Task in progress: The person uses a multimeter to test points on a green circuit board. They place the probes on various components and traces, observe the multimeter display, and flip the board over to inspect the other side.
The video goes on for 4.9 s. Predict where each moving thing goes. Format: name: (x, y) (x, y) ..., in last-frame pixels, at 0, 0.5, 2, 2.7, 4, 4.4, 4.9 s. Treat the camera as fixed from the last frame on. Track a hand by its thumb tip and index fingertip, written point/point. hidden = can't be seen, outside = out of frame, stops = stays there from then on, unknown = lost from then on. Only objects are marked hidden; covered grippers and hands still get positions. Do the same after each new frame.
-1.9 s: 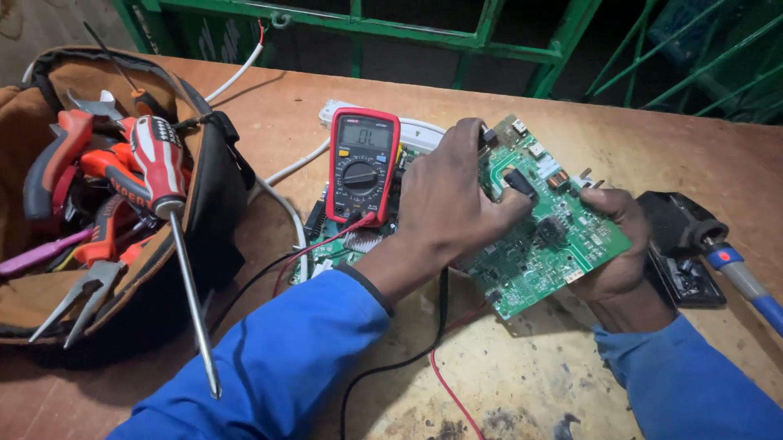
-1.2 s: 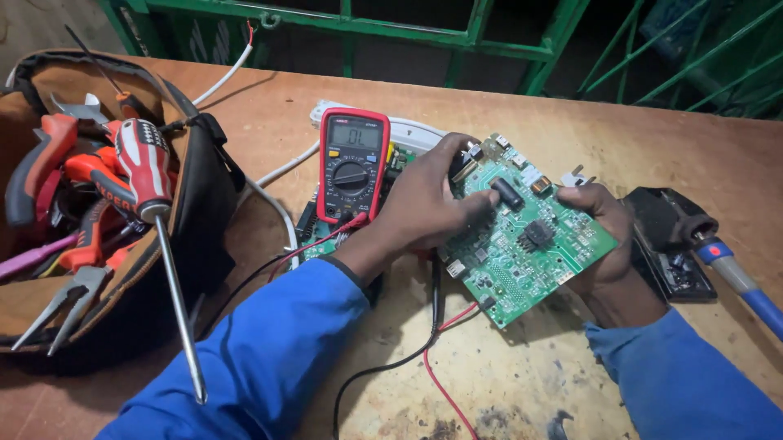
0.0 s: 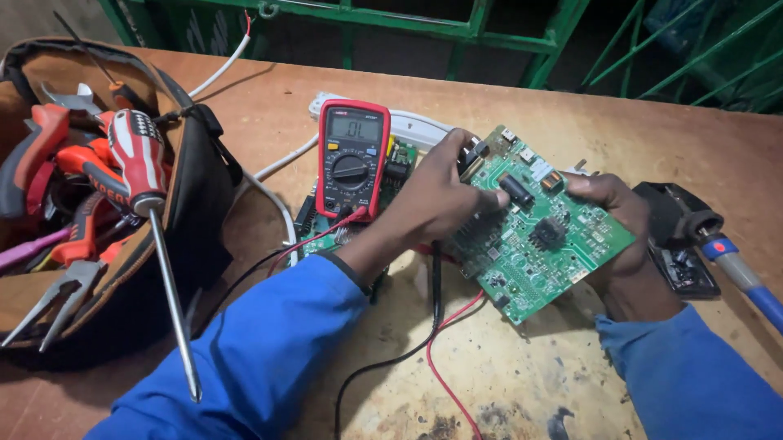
green circuit board with a slot cutout: (530, 227) (524, 228) (542, 232) (538, 232) (539, 232) (535, 223) (529, 196)
left hand: (503, 193)/(487, 161) (497, 182)/(478, 160) (515, 206)/(489, 148) (509, 208)/(487, 166) (507, 204)/(489, 169) (477, 176)/(481, 147) (519, 184)/(530, 142)
right hand: (571, 181)/(528, 177) (569, 189)/(514, 182) (577, 184)/(529, 182) (574, 185)/(531, 182) (593, 232)/(582, 197) (593, 212)/(584, 189) (546, 160)/(524, 167)

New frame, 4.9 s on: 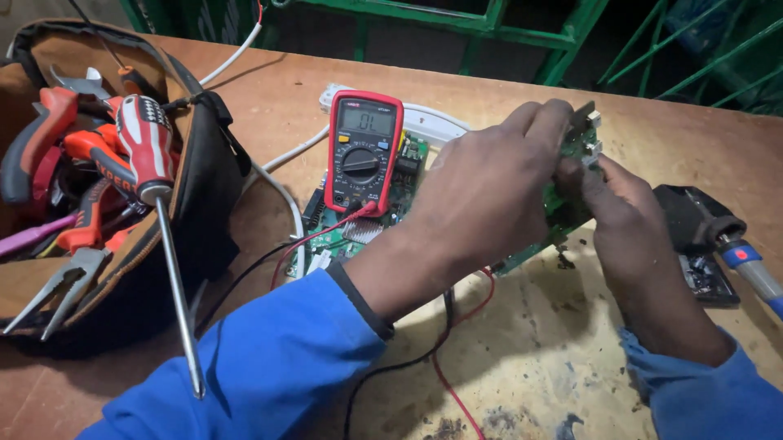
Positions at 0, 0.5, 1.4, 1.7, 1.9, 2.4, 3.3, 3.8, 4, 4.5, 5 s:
green circuit board with a slot cutout: (551, 196) (580, 185) (505, 197) (515, 189) (529, 167) (546, 150) (549, 156) (547, 199) (531, 207) (536, 206) (550, 205)
left hand: (541, 182)/(556, 139) (551, 187)/(579, 152) (493, 134)/(519, 101) (492, 123)/(511, 79) (504, 105)/(478, 73) (565, 183)/(533, 198) (527, 188)/(544, 173) (524, 204)/(548, 185) (504, 211)/(514, 214) (506, 230)/(512, 225) (529, 226)/(531, 231)
right hand: (569, 159)/(544, 165) (577, 181)/(574, 193) (570, 191)/(532, 166) (570, 190)/(537, 155) (563, 175)/(570, 157) (578, 176)/(578, 160) (608, 188)/(600, 132) (553, 178)/(578, 147) (567, 175)/(560, 173) (569, 171)/(549, 169) (573, 165)/(544, 166)

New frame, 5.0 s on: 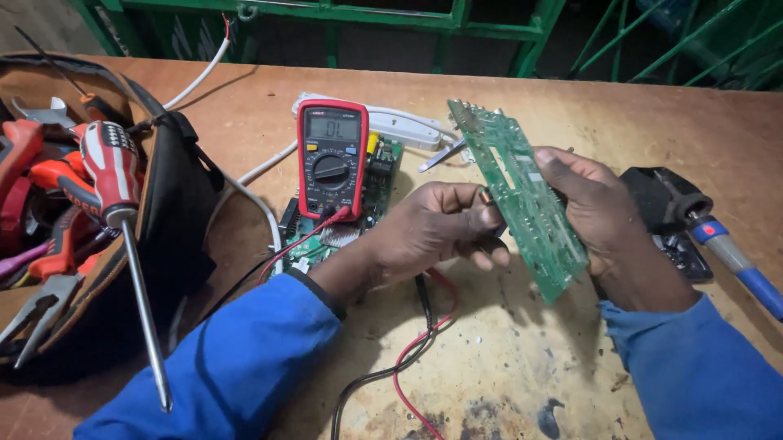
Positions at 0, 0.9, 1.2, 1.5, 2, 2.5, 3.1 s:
green circuit board with a slot cutout: (520, 198) (518, 206) (516, 191) (515, 186) (510, 181) (493, 192) (501, 197)
left hand: (498, 220)/(501, 225) (485, 227)/(491, 248) (483, 201)/(470, 219) (484, 197)/(463, 208) (472, 203)/(466, 182) (459, 222)/(465, 197) (480, 220)/(489, 223)
right hand: (540, 157)/(514, 159) (534, 177)/(506, 174) (540, 167)/(524, 162) (545, 166)/(528, 161) (552, 168)/(544, 168) (552, 182)/(544, 181) (529, 172)/(523, 170)

